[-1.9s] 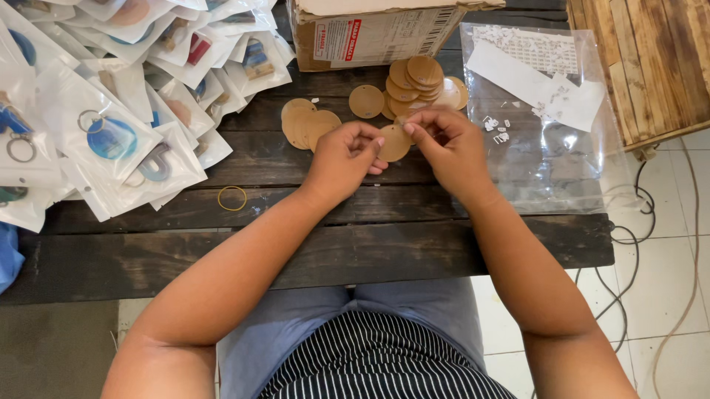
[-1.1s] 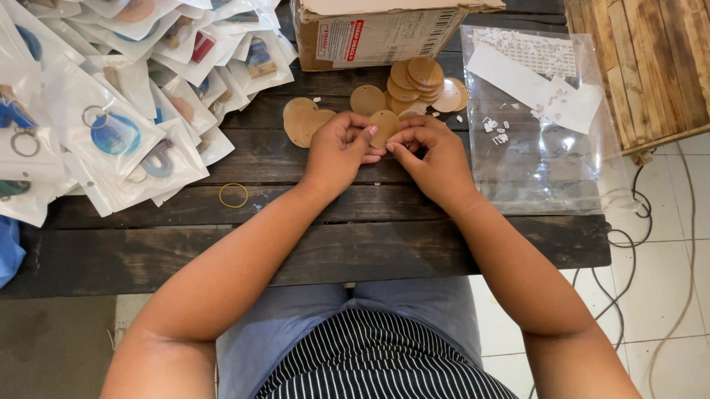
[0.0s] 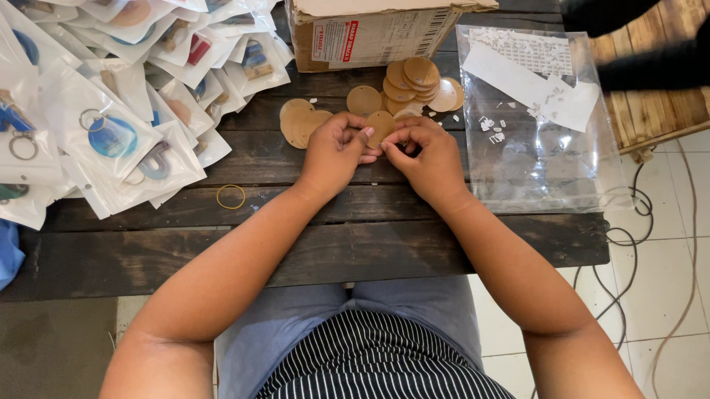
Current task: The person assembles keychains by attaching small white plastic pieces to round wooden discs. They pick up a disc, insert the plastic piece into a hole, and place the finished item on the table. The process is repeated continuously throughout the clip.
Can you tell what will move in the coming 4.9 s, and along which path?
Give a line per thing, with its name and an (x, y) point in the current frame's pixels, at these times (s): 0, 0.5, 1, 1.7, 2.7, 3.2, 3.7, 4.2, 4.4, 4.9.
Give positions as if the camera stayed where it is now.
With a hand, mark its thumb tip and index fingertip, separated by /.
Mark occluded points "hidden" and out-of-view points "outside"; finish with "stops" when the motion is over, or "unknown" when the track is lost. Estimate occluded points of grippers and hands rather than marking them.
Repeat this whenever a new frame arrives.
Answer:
round tan disc: (379, 129) (379, 129) (379, 129) (385, 130) (422, 76) (414, 77) stops
round tan disc: (317, 126) (317, 126) (317, 126) (317, 126) (317, 126) (328, 133) (343, 128) (372, 128) (388, 133) (389, 160)
left hand: (369, 129)/(372, 125) (369, 129)/(372, 126) (378, 144)/(372, 126) (380, 145)/(376, 125) (336, 102)/(332, 86) (321, 155)/(315, 117) (345, 149)/(340, 128) (356, 117)/(367, 119) (362, 120)/(373, 117) (343, 108)/(348, 105)
right hand: (385, 145)/(389, 140) (382, 145)/(388, 141) (383, 147)/(390, 141) (392, 150)/(401, 115) (439, 91)/(452, 84) (435, 101)/(432, 91) (430, 105)/(426, 99) (394, 133)/(394, 109) (403, 134)/(402, 116) (404, 161)/(405, 146)

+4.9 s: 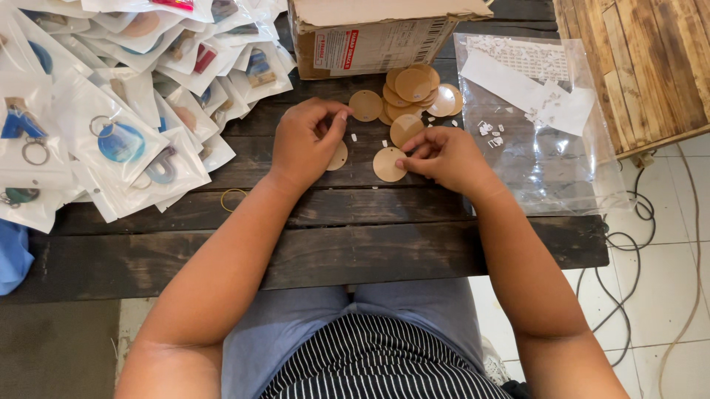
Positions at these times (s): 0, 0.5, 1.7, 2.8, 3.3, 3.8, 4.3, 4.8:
small white plastic piece: hidden (503, 131) (397, 144) (391, 141) stops
left hand: (344, 114)/(349, 111) (344, 114)/(352, 115) (384, 143)/(395, 139) (384, 140)/(386, 133) (388, 146)/(389, 140) stops
right hand: (404, 165)/(405, 150) (507, 133)/(510, 126) (418, 139)/(419, 129) (397, 143)/(396, 137) (393, 150)/(392, 143) stops

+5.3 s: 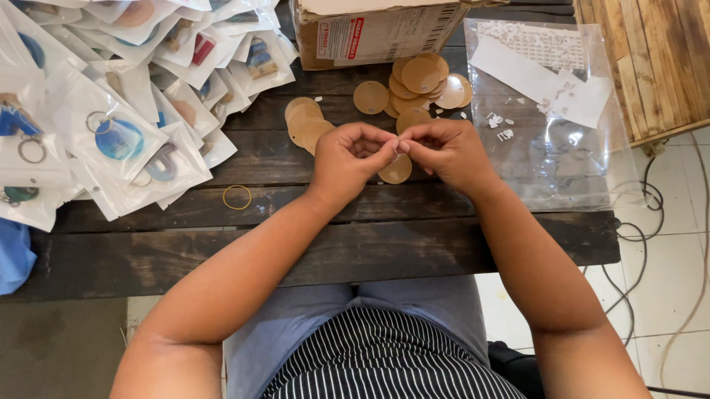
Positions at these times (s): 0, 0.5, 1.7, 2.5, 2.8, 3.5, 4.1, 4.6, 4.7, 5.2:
round tan disc: (395, 167) (395, 167) (395, 167) (395, 167) (395, 167) (395, 167) (393, 166) (392, 140) (393, 143) (385, 126)
small white plastic piece: (398, 143) (398, 139) (384, 126) (394, 137) (398, 132) (394, 138) (420, 115) (406, 127) (404, 127) (395, 141)
left hand: (398, 143)/(393, 134) (396, 137)/(393, 129) (385, 128)/(383, 120) (392, 135)/(391, 126) (393, 135)/(393, 126) (390, 140)/(389, 134) (393, 184)/(386, 153) (384, 137)/(391, 126) (386, 139)/(393, 128) (374, 122)/(380, 113)
right hand: (400, 147)/(399, 139) (406, 142)/(405, 136) (466, 116)/(456, 116) (396, 144)/(399, 135) (404, 137)/(410, 129) (400, 139)/(404, 133) (426, 119)/(428, 116) (410, 124)/(409, 120) (408, 126)/(407, 122) (400, 140)/(402, 133)

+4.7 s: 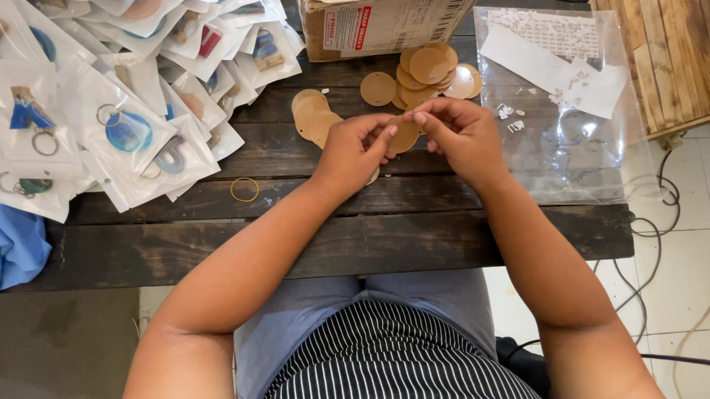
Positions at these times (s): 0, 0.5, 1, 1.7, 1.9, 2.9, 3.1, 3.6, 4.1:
round tan disc: (402, 133) (393, 116) stops
small white plastic piece: (413, 116) (403, 132) (401, 131) hidden hidden hidden hidden hidden hidden
left hand: (395, 129)/(401, 118) (382, 113)/(389, 103) (383, 111)/(388, 101) (383, 111)/(387, 99) (383, 111)/(387, 100) (398, 132)/(391, 110) stops
right hand: (417, 115)/(415, 111) (409, 130)/(410, 124) (404, 133)/(406, 125) (400, 131)/(404, 124) (399, 131)/(404, 124) (399, 132)/(404, 125) (396, 133)/(401, 127) (398, 133)/(400, 127) (398, 134)/(406, 128)

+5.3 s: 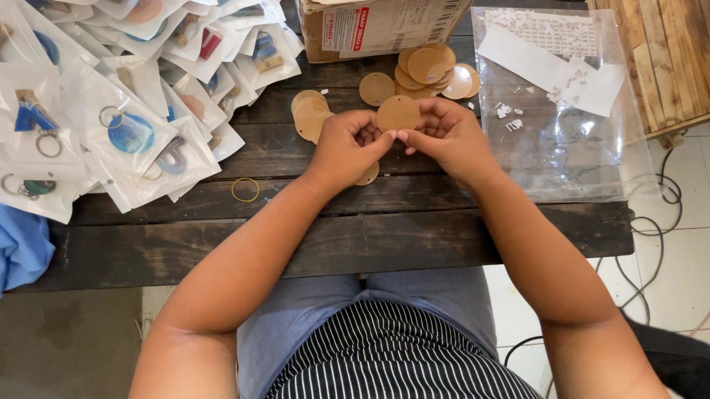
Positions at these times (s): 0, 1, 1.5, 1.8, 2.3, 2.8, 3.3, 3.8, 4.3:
round tan disc: (398, 114) (464, 72) (426, 64) stops
round tan disc: (365, 172) (365, 172) (365, 172) (364, 159) (393, 137) (390, 131) (389, 143) (395, 150) (400, 157)
round tan disc: hidden (420, 115) (407, 115) (403, 126) (403, 126) (403, 126) (403, 126) (403, 126) (383, 129)
round tan disc: hidden hidden (422, 117) (422, 117) (422, 117) (422, 117) (422, 117) (422, 117) (407, 113)
small white plastic piece: hidden hidden hidden hidden (512, 124) (512, 119) (471, 88) (428, 129) (419, 120)
left hand: (394, 132)/(386, 139) (356, 91)/(307, 16) (363, 193)/(356, 136) (360, 182)/(363, 146) (381, 132)/(387, 118) (381, 135)/(386, 108) (385, 151)/(378, 122) (392, 153)/(379, 149) (395, 158)/(374, 159)
right hand: (398, 135)/(401, 106) (481, 82)/(492, 63) (425, 107)/(425, 101) (473, 88)/(471, 77) (516, 119)/(524, 110) (520, 115)/(518, 117) (474, 92)/(475, 83) (431, 131)/(426, 127) (424, 121)/(422, 112)

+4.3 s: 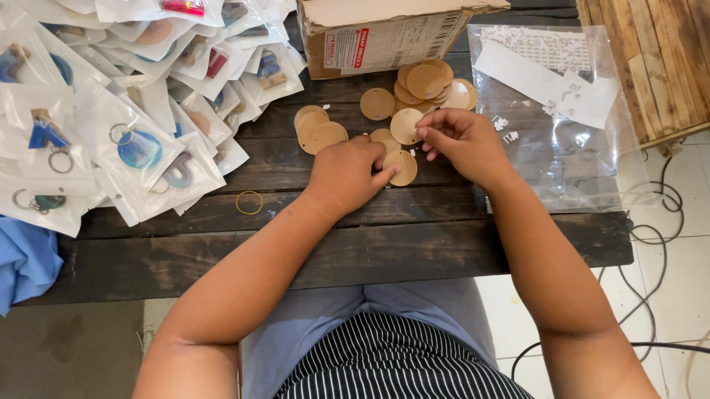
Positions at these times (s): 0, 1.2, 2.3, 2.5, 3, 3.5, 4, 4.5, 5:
round tan disc: (407, 125) (391, 122) stops
small white plastic piece: (418, 132) (403, 145) (405, 146) (405, 144) (405, 149) (406, 153) (407, 153) (408, 152) (400, 141)
left hand: (396, 169)/(375, 170) (400, 150)/(396, 144) (402, 151)/(400, 144) (400, 148)/(400, 143) (402, 153)/(403, 144) (402, 156)/(401, 148) (403, 156)/(402, 146) (404, 155)/(402, 148) (397, 145)/(396, 139)
right hand: (423, 133)/(421, 125) (411, 151)/(411, 128) (414, 148)/(414, 121) (414, 148)/(414, 121) (413, 153)/(413, 126) (413, 155)/(417, 132) (410, 156)/(424, 132) (408, 155)/(424, 133) (447, 129)/(448, 121)

